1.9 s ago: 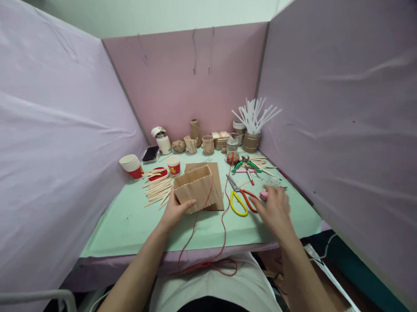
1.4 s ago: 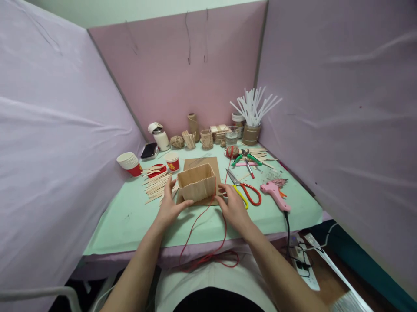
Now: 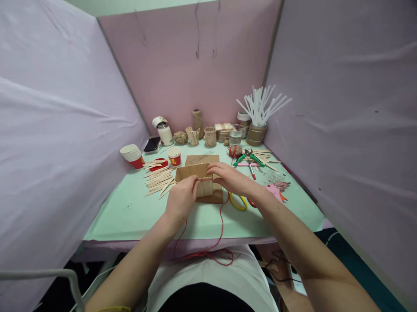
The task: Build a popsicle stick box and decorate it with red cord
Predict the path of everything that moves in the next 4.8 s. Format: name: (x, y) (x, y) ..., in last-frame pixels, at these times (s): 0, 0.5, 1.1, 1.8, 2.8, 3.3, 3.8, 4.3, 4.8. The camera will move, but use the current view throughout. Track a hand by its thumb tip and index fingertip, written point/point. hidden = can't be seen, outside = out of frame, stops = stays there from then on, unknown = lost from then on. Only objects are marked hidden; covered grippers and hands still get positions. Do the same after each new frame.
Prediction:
popsicle stick box: (195, 180) (193, 182) (193, 181) (193, 181) (194, 180) (193, 181) (196, 181) (193, 181) (192, 190)
left hand: (198, 182)/(199, 179) (196, 182)/(198, 181) (195, 182)/(198, 181) (196, 182)/(198, 181) (208, 184)/(209, 169) (210, 178)/(212, 167) (208, 188)/(205, 162) (186, 196)/(188, 174) (184, 197)/(188, 182)
right hand: (215, 179)/(205, 177) (211, 180)/(205, 180) (212, 181)/(206, 181) (210, 180)/(207, 180) (221, 184)/(215, 174) (221, 187)/(216, 176) (218, 191)/(215, 177) (206, 193)/(209, 166) (206, 189)/(211, 176)

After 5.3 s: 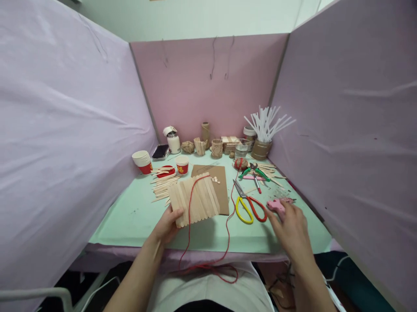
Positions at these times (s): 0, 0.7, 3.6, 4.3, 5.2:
popsicle stick box: (194, 200) (198, 197) (213, 227) (206, 208) (204, 208)
red cord: (207, 266) (209, 266) hidden (216, 257) (216, 257)
pink hot glue gun: (277, 207) (282, 214) (282, 214) (281, 207) (235, 229)
left hand: (186, 208)/(189, 193) (197, 211)/(184, 193) (197, 233)/(211, 217) (199, 218)/(192, 199) (203, 224)/(192, 202)
right hand: (267, 210)/(275, 201) (226, 231)/(227, 223) unknown

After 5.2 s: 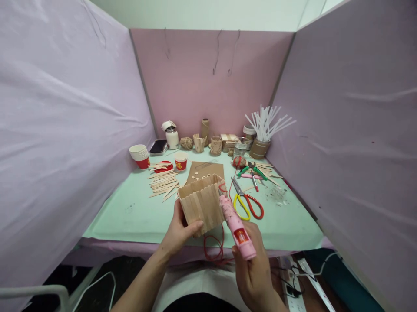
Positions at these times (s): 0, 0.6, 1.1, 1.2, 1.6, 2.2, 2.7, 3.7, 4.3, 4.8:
pink hot glue gun: (236, 225) (236, 224) (237, 225) (237, 225) (237, 226) (235, 227) (236, 227) (234, 229) (230, 232) (225, 236)
right hand: (238, 244)/(231, 224) (237, 243)/(232, 227) (237, 244)/(232, 228) (238, 244)/(232, 228) (237, 244)/(232, 229) (236, 246)/(231, 231) (237, 246)/(232, 231) (235, 248)/(229, 232) (233, 252)/(225, 235) (229, 253)/(222, 243)

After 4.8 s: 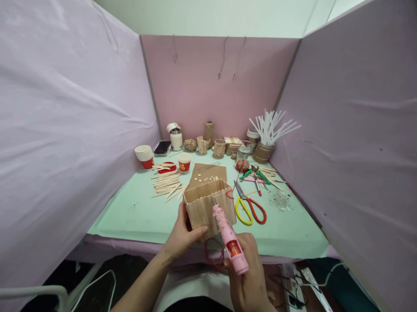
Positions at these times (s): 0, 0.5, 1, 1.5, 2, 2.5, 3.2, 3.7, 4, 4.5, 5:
popsicle stick box: (208, 209) (210, 209) (210, 209) (211, 209) (211, 209) (212, 209) (212, 210) (213, 211) (211, 209) (206, 201) (206, 195)
pink hot glue gun: (229, 237) (225, 240) (224, 241) (221, 242) (219, 245) (217, 247) (213, 251) (208, 251) (211, 257) (286, 213) (293, 221)
left hand: (207, 227)/(194, 200) (206, 226)/(194, 199) (207, 227)/(194, 198) (208, 226)/(195, 198) (208, 228)/(195, 199) (208, 228)/(194, 196) (208, 230)/(194, 195) (209, 232)/(194, 196) (208, 229)/(192, 193) (196, 209)/(195, 189) (202, 210)/(193, 187)
right hand: (231, 256)/(224, 246) (229, 259)/(222, 248) (226, 261)/(220, 249) (225, 263)/(217, 251) (223, 264)/(216, 248) (222, 263)/(214, 251) (219, 264)/(210, 258) (215, 266)/(208, 261) (217, 273)/(209, 263) (286, 215)/(296, 217) (229, 202)/(233, 188)

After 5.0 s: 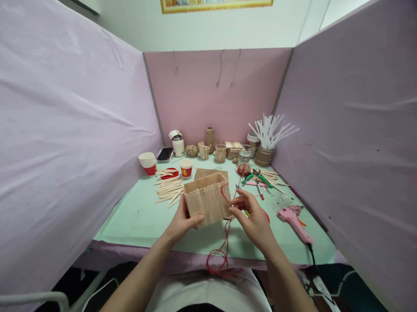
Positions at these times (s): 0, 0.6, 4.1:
red cord: (220, 258) (218, 260) (227, 244)
left hand: (203, 214)/(194, 191) (203, 212)/(189, 191) (212, 202)/(212, 194)
right hand: (230, 206)/(233, 192) (225, 202)/(223, 205) (157, 221)/(162, 210)

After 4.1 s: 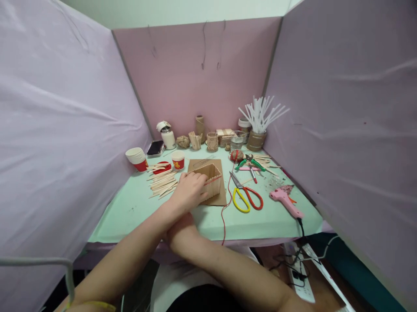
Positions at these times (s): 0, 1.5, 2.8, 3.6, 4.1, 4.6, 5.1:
popsicle stick box: (206, 185) (203, 185) (202, 187) (200, 188) stops
red cord: (223, 231) (208, 255) (204, 255) stops
left hand: (206, 192)/(206, 184) (196, 188)/(201, 187) (197, 190)/(202, 181) (194, 191)/(199, 179) (190, 193)/(193, 188) (187, 193)/(192, 186) (188, 193)/(190, 178)
right hand: (151, 217)/(155, 205) (216, 181)/(215, 179) (205, 185)/(205, 186) (204, 188)/(202, 187) (199, 189)/(199, 189) (197, 189)/(198, 190) (194, 190)/(194, 192)

